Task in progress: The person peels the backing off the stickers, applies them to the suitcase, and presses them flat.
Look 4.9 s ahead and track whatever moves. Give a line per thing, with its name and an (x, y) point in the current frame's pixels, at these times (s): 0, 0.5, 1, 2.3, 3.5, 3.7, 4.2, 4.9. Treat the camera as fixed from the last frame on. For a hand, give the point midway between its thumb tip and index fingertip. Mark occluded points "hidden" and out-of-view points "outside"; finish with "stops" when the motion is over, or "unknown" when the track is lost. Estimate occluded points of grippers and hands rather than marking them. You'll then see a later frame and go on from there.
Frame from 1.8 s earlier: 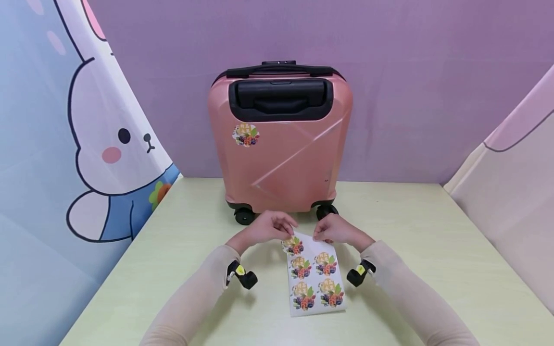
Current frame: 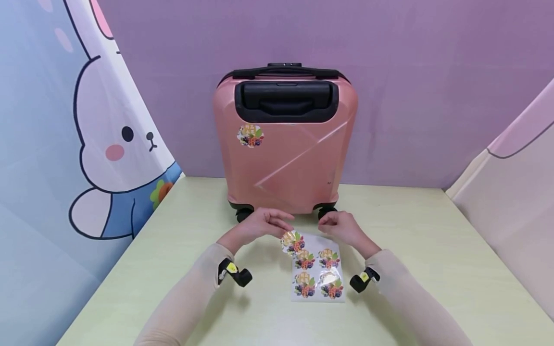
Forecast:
round fruit sticker: (293, 241) (292, 240) (292, 241) (290, 225) (283, 197) (283, 190) (284, 176) (283, 159)
left hand: (287, 227) (286, 225) (287, 226) (284, 208) (281, 179) (282, 172) (282, 155) (284, 137)
right hand: (318, 227) (310, 228) (302, 237) (299, 229) (294, 202) (294, 197) (295, 184) (294, 168)

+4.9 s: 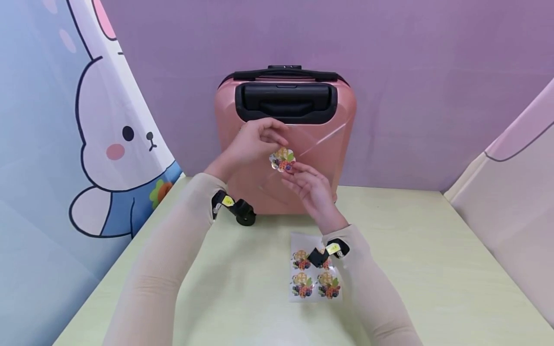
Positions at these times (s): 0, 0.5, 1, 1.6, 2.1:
round fruit sticker: (282, 160) (281, 148) (280, 142) stops
left hand: (283, 138) (281, 130) (279, 125) (276, 121) (272, 122)
right hand: (293, 169) (292, 158) (290, 151) stops

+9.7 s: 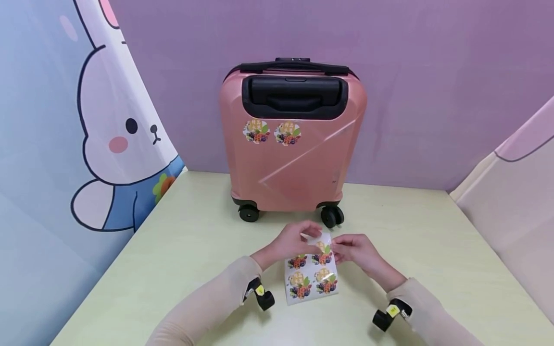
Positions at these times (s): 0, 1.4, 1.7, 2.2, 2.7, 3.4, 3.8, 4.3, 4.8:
round fruit sticker: (322, 254) (317, 253) (318, 253) (315, 253) (313, 257) (313, 255) (311, 254) (308, 255) (305, 256)
left hand: (320, 241) (315, 243) (314, 245) (312, 245) (312, 249) (305, 246) (303, 245) (299, 246) (298, 246)

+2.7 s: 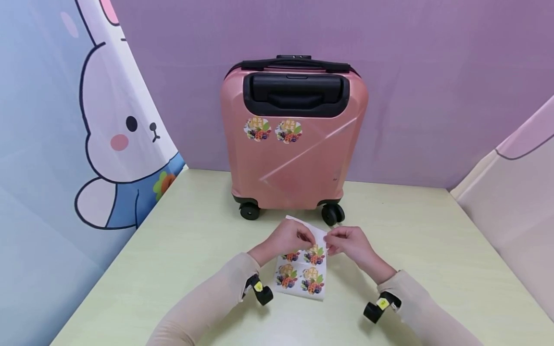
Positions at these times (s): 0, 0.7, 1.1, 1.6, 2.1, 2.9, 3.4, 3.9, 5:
round fruit sticker: (314, 254) (314, 252) (312, 251) (309, 252) (306, 253) (302, 250) (298, 246) (295, 242) (295, 241)
left hand: (313, 246) (306, 243) (304, 242) (300, 243) (299, 243) (294, 242) (292, 236) (289, 232) (290, 229)
right hand: (324, 239) (325, 241) (326, 242) (326, 244) (328, 245) (333, 250) (339, 246) (332, 235) (302, 252)

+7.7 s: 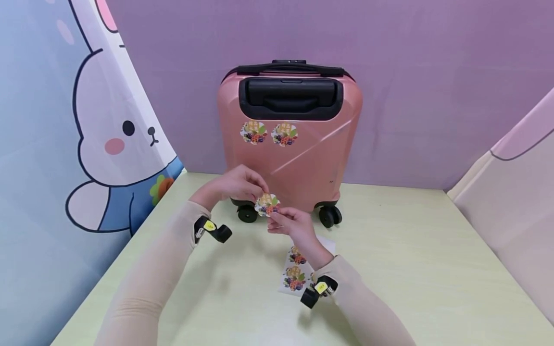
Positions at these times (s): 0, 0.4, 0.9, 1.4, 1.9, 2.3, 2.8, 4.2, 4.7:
round fruit sticker: (267, 205) (262, 199) (259, 192) (255, 182) (252, 175) (251, 169) (250, 165) (251, 160) (252, 160)
left hand: (263, 194) (258, 188) (255, 180) (251, 171) (248, 163) (246, 159) (241, 155) stops
right hand: (270, 216) (265, 210) (261, 202) (258, 193) (255, 184) (253, 179) (252, 178) (254, 175) (257, 174)

